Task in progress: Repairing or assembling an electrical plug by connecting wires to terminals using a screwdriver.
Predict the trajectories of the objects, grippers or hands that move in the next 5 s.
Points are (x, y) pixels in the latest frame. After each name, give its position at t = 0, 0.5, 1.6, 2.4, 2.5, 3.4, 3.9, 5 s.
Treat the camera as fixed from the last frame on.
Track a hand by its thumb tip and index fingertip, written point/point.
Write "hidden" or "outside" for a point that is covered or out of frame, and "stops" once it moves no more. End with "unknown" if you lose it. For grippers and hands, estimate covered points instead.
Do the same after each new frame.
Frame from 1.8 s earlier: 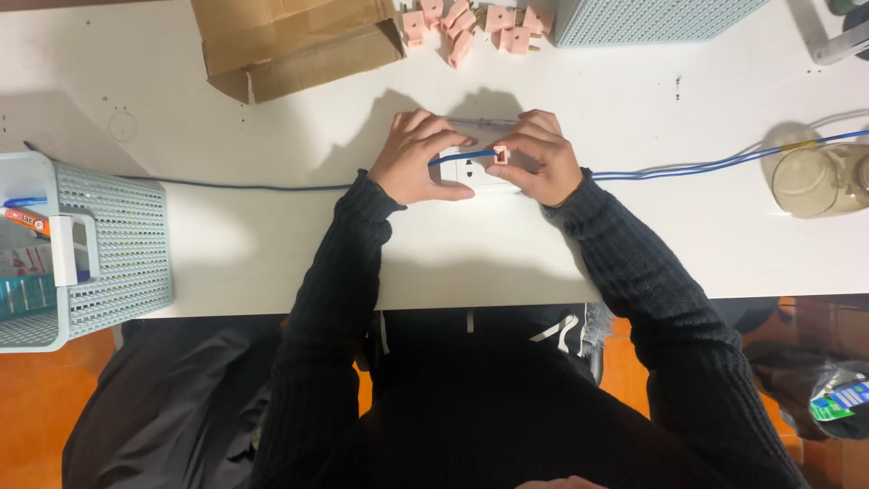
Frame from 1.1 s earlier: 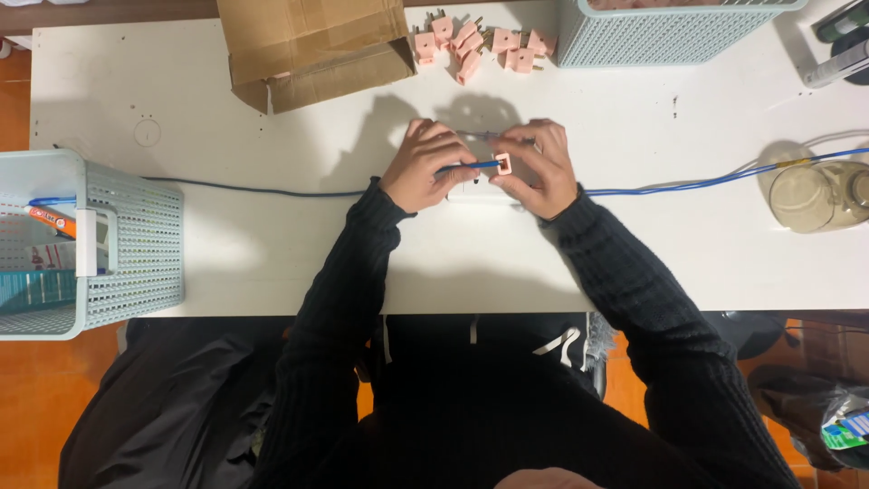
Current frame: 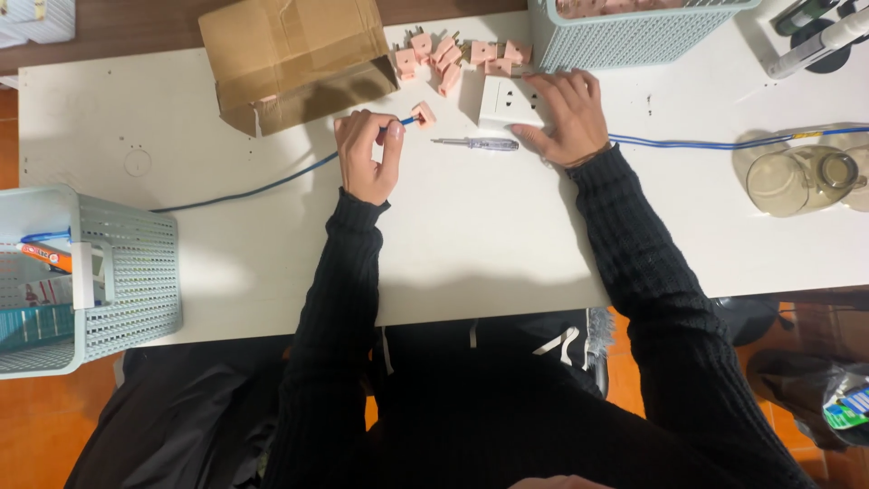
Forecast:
pink plug with blue cable: (422, 115) (433, 127) (467, 166) (469, 163) (474, 163) (472, 181) stops
clear-handled screwdriver: (481, 143) (481, 143) (509, 151) (486, 160) (481, 161) (502, 152) (497, 151) (493, 167)
left hand: (394, 125)/(398, 139) (409, 133)/(410, 142) (449, 165)/(461, 158) (462, 178)/(470, 156) (465, 175)/(475, 151) (476, 188)/(471, 172) (479, 189)/(466, 177) (480, 196)/(468, 178)
right hand: (509, 132)/(527, 79) (488, 145)/(487, 131) (473, 167)/(487, 166) (468, 175)/(480, 158) (469, 176)/(480, 158) (510, 147)/(514, 146) (492, 160)/(496, 138) (491, 169)/(496, 142)

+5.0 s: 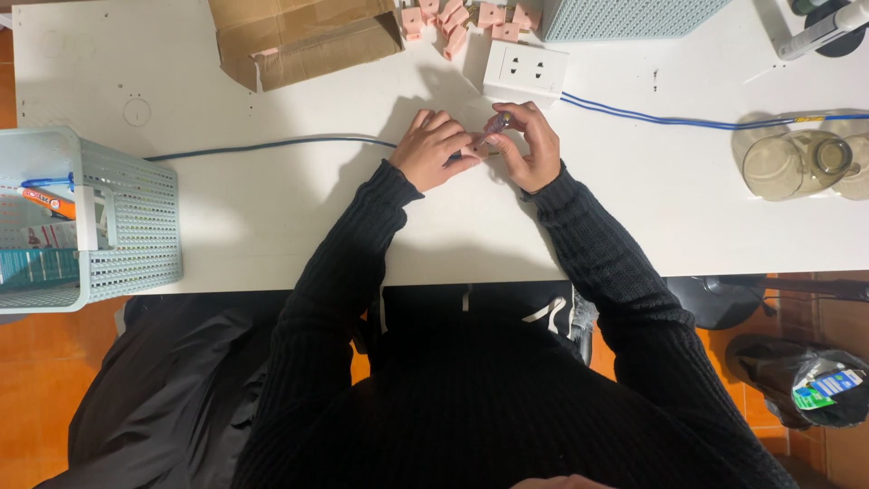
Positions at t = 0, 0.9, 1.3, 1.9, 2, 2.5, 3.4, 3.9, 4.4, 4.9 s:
right hand: (491, 133)/(499, 105) (484, 134)/(485, 121) (478, 144)/(480, 124) (489, 136)/(487, 113) (488, 136)/(487, 111) (483, 139)/(484, 118) (489, 138)/(486, 118) (491, 139)/(483, 120) (492, 135)/(485, 114) (486, 140)/(483, 116)

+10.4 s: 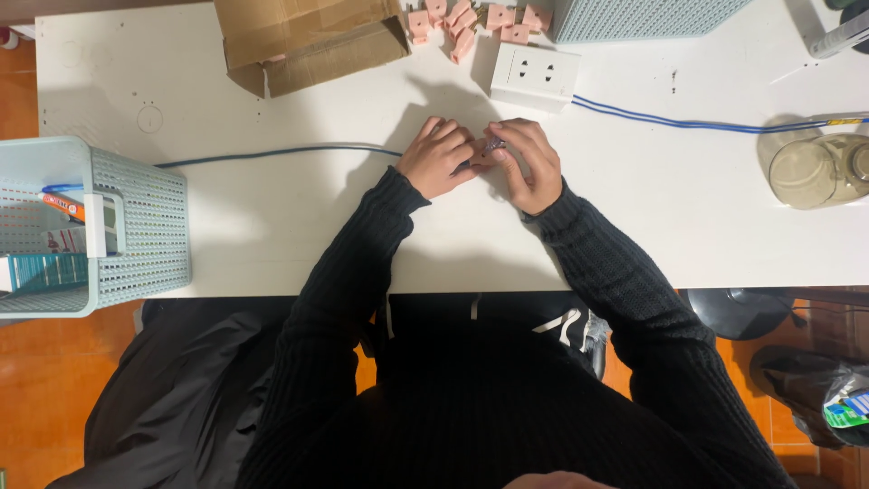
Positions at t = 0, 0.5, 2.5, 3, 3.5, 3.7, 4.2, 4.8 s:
pink plug with blue cable: (482, 155) (483, 154) hidden hidden (400, 94) (400, 94) (443, 131) (452, 140)
clear-handled screwdriver: (493, 145) (496, 143) (535, 123) (527, 120) (568, 92) (542, 102) (515, 114) (514, 103)
small metal screw: hidden hidden (475, 124) (456, 135) stops
right hand: (496, 148)/(491, 126) (498, 144)/(492, 120) (487, 151)/(470, 140) (474, 146)/(461, 142) (606, 77)/(602, 83) (551, 109)/(566, 105) (533, 123)/(533, 115) (522, 126)/(529, 113)

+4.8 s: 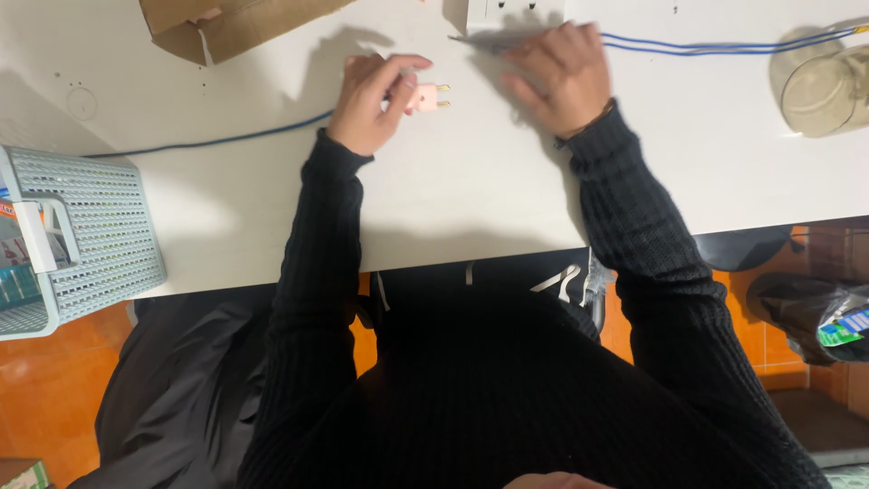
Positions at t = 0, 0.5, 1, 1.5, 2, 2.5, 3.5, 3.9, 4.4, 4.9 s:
pink plug with blue cable: (425, 98) (463, 119) (464, 126) (464, 129) (468, 126) stops
pink plug cover: hidden (463, 118) (463, 126) (474, 106) (492, 85) stops
left hand: (406, 75)/(426, 70) (457, 124)/(464, 85) (453, 141)/(451, 119) (454, 144)/(448, 114) (465, 135)/(459, 122) (465, 134)/(458, 120) (463, 127)/(454, 115) (454, 117)/(449, 120) (454, 135)/(445, 121) (458, 128)/(450, 117)
right hand: (503, 72)/(510, 56) (460, 133)/(466, 102) (462, 141)/(467, 112) (476, 124)/(478, 93) (496, 98)/(498, 68) (491, 95)/(497, 62) (485, 108)/(488, 91) (469, 134)/(479, 110) (474, 127)/(480, 105) (473, 127)/(480, 106)

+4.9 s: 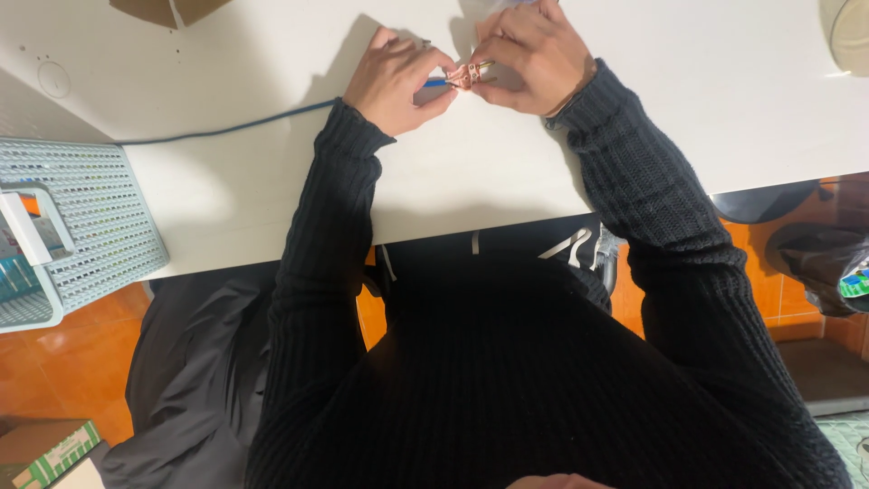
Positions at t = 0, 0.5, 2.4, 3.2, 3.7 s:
clear-handled screwdriver: (513, 4) outside hidden (454, 85) (463, 73)
left hand: (454, 86)/(444, 74) (454, 86)/(447, 62) (476, 85)/(458, 81) stops
right hand: (470, 84)/(477, 60) (531, 0)/outside unknown

